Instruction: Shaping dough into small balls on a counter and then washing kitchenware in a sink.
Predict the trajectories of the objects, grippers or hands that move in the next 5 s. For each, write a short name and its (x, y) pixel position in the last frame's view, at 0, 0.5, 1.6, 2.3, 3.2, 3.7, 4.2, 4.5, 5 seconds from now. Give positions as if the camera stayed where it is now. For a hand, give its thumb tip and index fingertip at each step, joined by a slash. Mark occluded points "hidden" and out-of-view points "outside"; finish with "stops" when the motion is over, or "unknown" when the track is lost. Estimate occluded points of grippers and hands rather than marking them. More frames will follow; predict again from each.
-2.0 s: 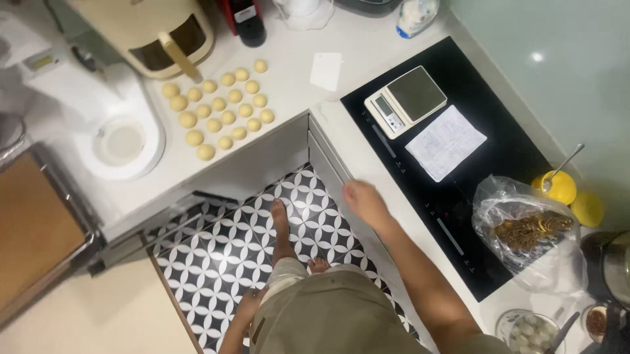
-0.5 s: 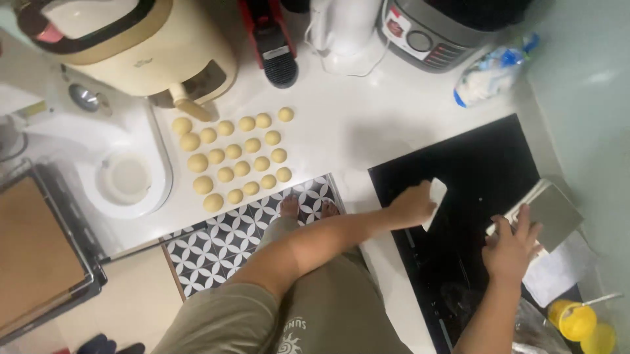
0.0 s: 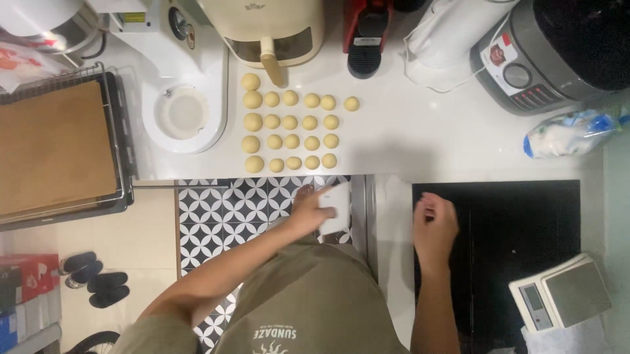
white plastic dough scraper: (335, 207) (299, 184) (293, 165) (363, 147) (353, 198) (294, 193) (275, 168) (271, 169) (283, 167)
small dough ball: (351, 103) (351, 103) (351, 103) (399, 139) (445, 219) (406, 184) (372, 153) (401, 116) (384, 150)
left hand: (337, 215)/(338, 191) (306, 178)/(298, 169) (296, 161)/(288, 153) (364, 145)/(361, 134) (357, 192)/(347, 185) (299, 187)/(292, 183) (277, 163)/(281, 157) (274, 163)/(276, 159) (293, 162)/(285, 161)
right hand: (423, 205)/(426, 196) (323, 163)/(334, 153) (348, 136)/(354, 125) (401, 125)/(399, 128) (440, 222)/(450, 211) (399, 89)/(442, 85) (345, 154)/(389, 142) (415, 77)/(456, 70) (388, 159)/(386, 145)

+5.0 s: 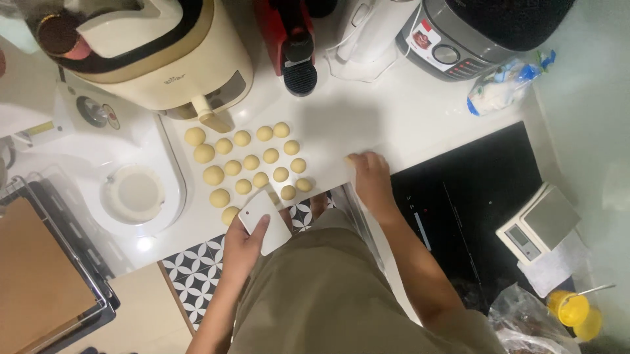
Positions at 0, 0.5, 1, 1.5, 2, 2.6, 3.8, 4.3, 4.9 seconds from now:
white plastic dough scraper: (265, 221) (223, 196) (223, 196) (223, 196) (223, 196) (223, 196) (223, 196) (223, 196) (220, 176)
small dough ball: (350, 159) (310, 196) hidden hidden hidden (307, 233) hidden (331, 204) (302, 121)
left hand: (272, 213)/(263, 211) (328, 221)/(313, 177) (339, 228)/(338, 214) (328, 237)/(324, 217) (328, 238)/(320, 225) (324, 228)/(315, 216) (354, 254)/(355, 232) (339, 218)/(343, 199) (236, 168)/(209, 174)
right hand: (357, 165)/(351, 153) (316, 199)/(309, 167) (347, 150)/(271, 153) (317, 180)/(243, 190) (367, 179)/(253, 177) (356, 169)/(251, 175) (316, 188)/(242, 194) (361, 162)/(304, 169) (374, 159)/(355, 159)

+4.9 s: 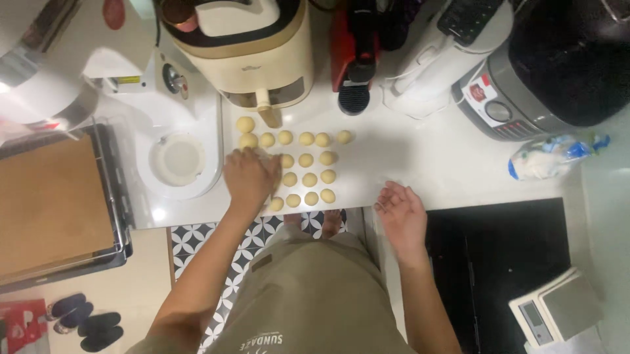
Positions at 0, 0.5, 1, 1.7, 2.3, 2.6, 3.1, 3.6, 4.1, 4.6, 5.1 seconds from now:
white plastic dough scraper: (262, 162) (214, 204) (245, 212) (269, 223) (272, 226) (276, 232) (282, 229) (278, 234) (252, 209) (180, 158) (180, 158)
large dough piece: (257, 207) (257, 207) (264, 202) (337, 195) (401, 189) (400, 191) (398, 193) (399, 192) (399, 191) (317, 185) (243, 208)
left hand: (278, 160)/(253, 158) (223, 201)/(206, 195) (257, 215)/(248, 213) (275, 220)/(265, 223) (276, 223)/(267, 227) (279, 227)/(271, 227) (285, 227)/(274, 232) (284, 229)/(273, 233) (259, 205)/(233, 198) (159, 159)/(133, 161) (229, 214)/(224, 201)
right hand: (407, 187)/(389, 183) (272, 198)/(270, 196) (251, 209)/(264, 191) (392, 155)/(426, 136) (357, 209)/(397, 182) (403, 127)/(438, 102) (353, 222)/(388, 190) (406, 119)/(436, 103) (407, 205)/(416, 180) (317, 194)/(311, 180) (252, 206)/(248, 200)

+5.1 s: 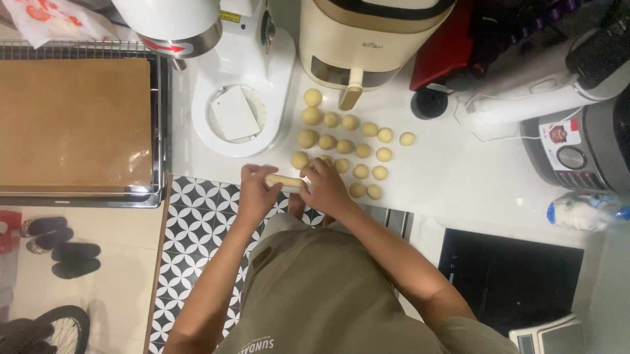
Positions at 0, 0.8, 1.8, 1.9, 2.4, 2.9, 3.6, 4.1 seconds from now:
white plastic dough scraper: (234, 113) (262, 129) (311, 176) (313, 183) (308, 188) (273, 173) (236, 138) (235, 136)
large dough piece: (299, 159) (299, 158) (440, 179) (437, 182) (423, 198) (440, 196) (462, 194) (434, 186)
left hand: (278, 185)/(276, 170) (266, 126)/(256, 124) (319, 173)/(311, 178) (322, 180)/(315, 185) (315, 188)/(308, 193) (281, 174)/(246, 173) (239, 137)/(213, 134) (235, 132)/(211, 128)
right hand: (304, 183)/(303, 177) (301, 166)/(300, 155) (434, 173)/(477, 166) (450, 151)/(494, 149) (393, 213)/(439, 196) (446, 151)/(492, 141) (441, 154)/(484, 143) (436, 191)/(471, 178)

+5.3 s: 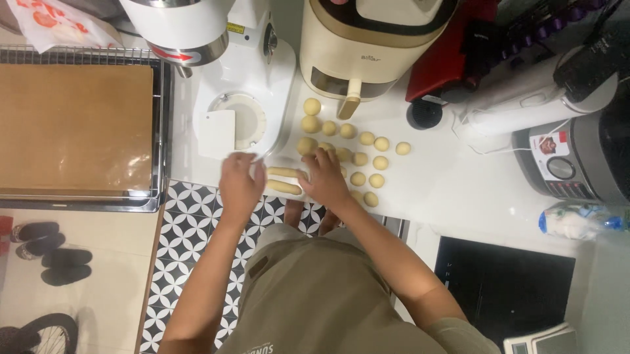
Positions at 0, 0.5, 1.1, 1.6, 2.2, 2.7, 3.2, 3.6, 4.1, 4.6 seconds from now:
white plastic dough scraper: (218, 133) (251, 128) (290, 138) (282, 164) (302, 177) (299, 180) (242, 129) (244, 118) (244, 118) (240, 113)
large dough piece: (306, 146) (301, 142) (308, 137) (369, 164) (437, 195) (451, 172) (438, 205) (418, 195) (289, 156) (299, 157)
left hand: (259, 165)/(256, 159) (255, 137)/(248, 136) (288, 145)/(284, 153) (280, 170)/(276, 170) (300, 186)/(296, 187) (297, 187)/(293, 188) (239, 133)/(222, 132) (259, 145)/(248, 136) (279, 159)/(277, 150) (250, 118)/(205, 112)
right hand: (301, 174)/(303, 161) (301, 151)/(308, 136) (301, 146)/(307, 132) (423, 209)/(435, 197) (420, 189)/(466, 184) (467, 151)/(500, 147) (442, 228)/(463, 204) (414, 199)/(416, 190) (304, 164)/(303, 150) (310, 139)/(314, 129)

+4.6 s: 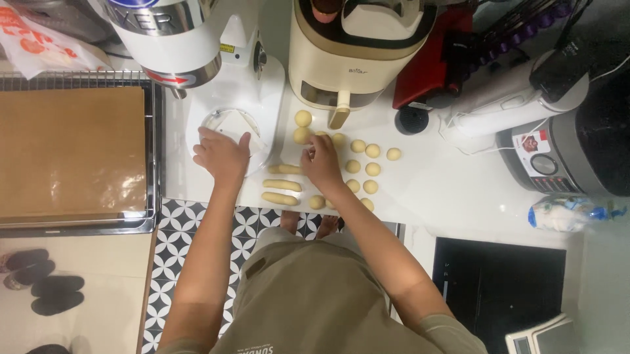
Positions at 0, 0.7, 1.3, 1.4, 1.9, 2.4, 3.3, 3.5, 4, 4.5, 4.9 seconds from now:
white plastic dough scraper: (236, 131) (288, 117) (283, 170) (284, 171) (243, 149) (250, 166) (246, 157) (247, 156) (242, 150) stops
large dough piece: (302, 135) (365, 147) (424, 159) (424, 168) hidden hidden (433, 218) (432, 198) (433, 205) (367, 186) (297, 154)
large dough piece: (303, 118) (302, 117) (421, 147) (421, 153) stops
left hand: (247, 135)/(202, 132) (293, 125)/(286, 133) (286, 168)/(284, 175) (288, 169)/(285, 175) (248, 151)/(232, 149) (253, 171)/(239, 170) (246, 165)/(220, 163) (248, 163)/(218, 158) (239, 155)/(214, 152) (307, 174)/(301, 157) (283, 155)/(284, 146)
right hand: (306, 152)/(309, 143) (302, 130)/(310, 114) (423, 163)/(432, 152) (424, 171)/(426, 159) (419, 225)/(427, 204) (441, 166)/(475, 154) (395, 219)/(440, 203) (425, 193)/(458, 176) (419, 207)/(456, 193) (370, 195)/(371, 176) (306, 161)/(302, 144)

